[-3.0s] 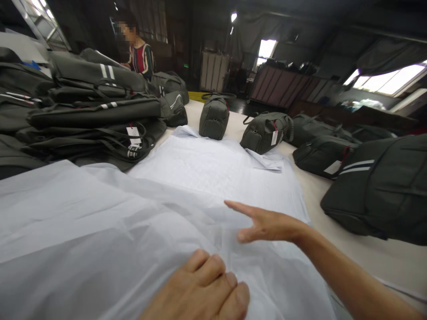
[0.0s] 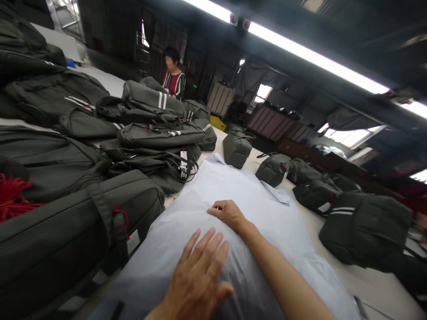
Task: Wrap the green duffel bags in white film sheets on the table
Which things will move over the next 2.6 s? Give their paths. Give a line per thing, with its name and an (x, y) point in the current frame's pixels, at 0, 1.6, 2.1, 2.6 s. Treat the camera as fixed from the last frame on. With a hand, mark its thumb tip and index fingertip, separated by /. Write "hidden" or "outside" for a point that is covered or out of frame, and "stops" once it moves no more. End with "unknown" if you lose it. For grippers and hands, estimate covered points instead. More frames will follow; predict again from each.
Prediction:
white film sheet: (213, 262) hidden (256, 294) (244, 261)
right hand: (209, 211)/(211, 213) outside unknown

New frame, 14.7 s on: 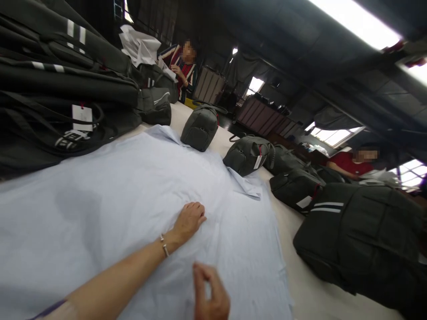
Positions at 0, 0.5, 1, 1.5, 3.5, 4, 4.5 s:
white film sheet: (120, 222) (127, 218) (131, 219) (133, 224) (85, 210) (88, 216) (97, 235)
left hand: (203, 218)/(202, 217) (204, 214)/(203, 213) (189, 191)/(191, 197) (187, 191)/(189, 196) (72, 80)/(72, 74) (82, 96)/(86, 90) (129, 113)/(129, 109)
right hand: (195, 271)/(191, 267) (219, 201)/(218, 202) (228, 222)/(227, 224) (236, 231)/(237, 237) outside/(213, 259) (218, 269)/(219, 248) (193, 255)/(199, 229)

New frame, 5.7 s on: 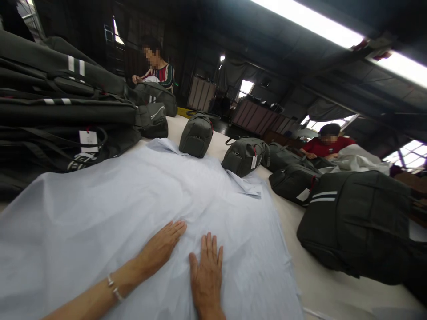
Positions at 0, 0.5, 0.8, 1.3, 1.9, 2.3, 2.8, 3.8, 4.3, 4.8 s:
white film sheet: (120, 231) (120, 231) (120, 231) (120, 231) (120, 231) (120, 231) (120, 231) (147, 222) (149, 219) (143, 223)
left hand: (177, 238)/(188, 227) (185, 251)/(194, 233) (190, 248)/(194, 236) (202, 225)/(211, 204) (205, 226)/(205, 209) (195, 215)/(196, 216) (196, 213)/(196, 214) (197, 208)/(195, 212) (202, 221)/(200, 223) (197, 249)/(196, 241)
right hand: (194, 253)/(204, 236) (192, 256)/(201, 241) (198, 247)/(203, 237) (205, 243)/(208, 232) (206, 241)/(207, 233) (209, 227)/(206, 217) (200, 230)/(202, 214) (238, 228)/(238, 225) (222, 214)/(223, 212) (220, 217)/(219, 214)

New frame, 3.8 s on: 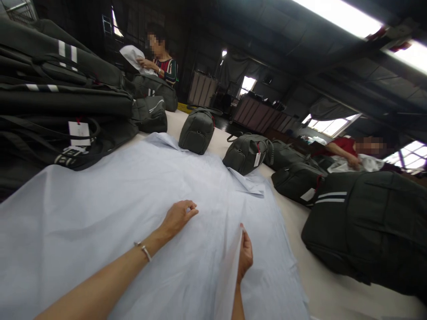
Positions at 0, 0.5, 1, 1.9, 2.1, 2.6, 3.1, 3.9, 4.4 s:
white film sheet: (133, 231) (135, 229) (130, 231) (129, 246) (127, 243) (127, 240) (132, 257) (121, 234) (125, 236)
left hand: (196, 208)/(194, 212) (201, 221)/(199, 224) (196, 253)/(195, 244) (194, 236)/(186, 243) (185, 219)/(176, 228) (191, 213)/(183, 220) (175, 306)/(180, 276) (172, 264)/(181, 244) (194, 247)/(207, 223)
right hand: (241, 230)/(240, 226) (224, 215)/(224, 212) (221, 218)/(220, 214) (222, 218)/(220, 213) (215, 217)/(214, 211) (221, 215)/(219, 212) (255, 229)/(253, 223) unknown

